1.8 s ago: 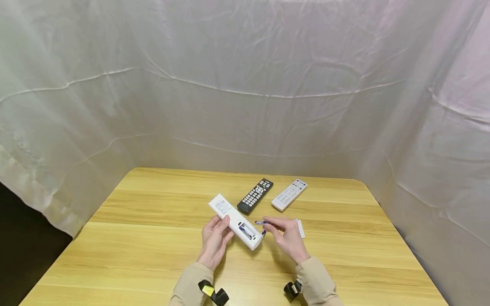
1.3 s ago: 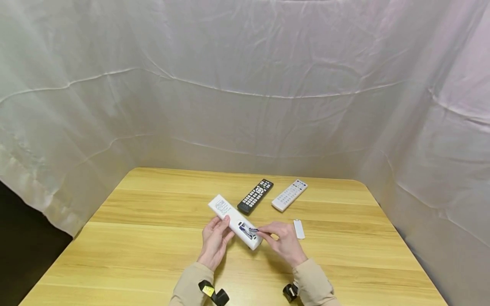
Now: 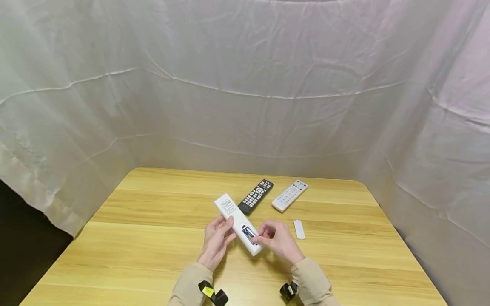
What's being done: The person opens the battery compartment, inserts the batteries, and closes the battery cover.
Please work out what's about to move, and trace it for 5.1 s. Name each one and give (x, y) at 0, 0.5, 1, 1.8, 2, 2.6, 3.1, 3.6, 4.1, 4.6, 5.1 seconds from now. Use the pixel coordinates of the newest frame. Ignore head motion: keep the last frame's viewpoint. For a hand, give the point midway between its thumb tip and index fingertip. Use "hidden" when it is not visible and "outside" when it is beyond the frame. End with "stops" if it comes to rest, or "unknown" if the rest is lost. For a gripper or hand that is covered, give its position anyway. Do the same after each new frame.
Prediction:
white battery cover: (299, 229) (299, 229) (299, 229) (299, 229) (299, 229) (299, 229) (297, 225) (297, 225) (297, 225) (291, 223) (279, 222)
right hand: (257, 239) (257, 239) (257, 239) (257, 240) (260, 236) (297, 220) (299, 221) (298, 223) (298, 224) (292, 222) (278, 221)

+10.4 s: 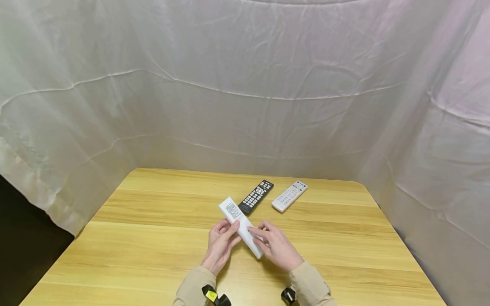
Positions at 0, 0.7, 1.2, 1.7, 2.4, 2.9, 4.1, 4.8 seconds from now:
long white remote control: (242, 226) (241, 226) (240, 225) (236, 225) (216, 209) (205, 200) (196, 203) (196, 203)
left hand: (239, 221) (237, 220) (233, 217) (233, 217) (216, 196) (210, 190) (201, 199) (203, 199)
right hand: (252, 235) (256, 233) (259, 231) (262, 228) (266, 225) (268, 225) stops

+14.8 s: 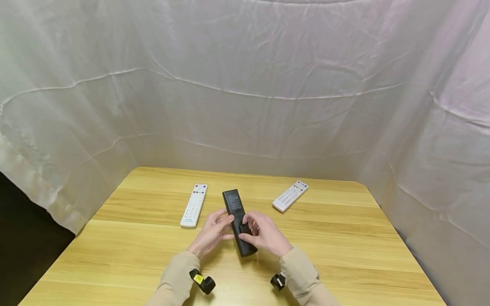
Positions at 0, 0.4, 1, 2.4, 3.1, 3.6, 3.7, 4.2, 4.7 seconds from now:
black remote control: (240, 223) (240, 223) (237, 223) (231, 221) (228, 221) stops
black battery cover: (245, 232) (247, 231) (249, 230) (276, 229) (294, 224) (299, 228) (298, 230) (295, 232) (294, 233)
left hand: (237, 212) (237, 212) (235, 213) (226, 213) (223, 213) stops
right hand: (243, 230) (245, 230) (247, 228) (275, 225) (293, 218) (298, 223) (297, 224) (294, 228) (293, 226)

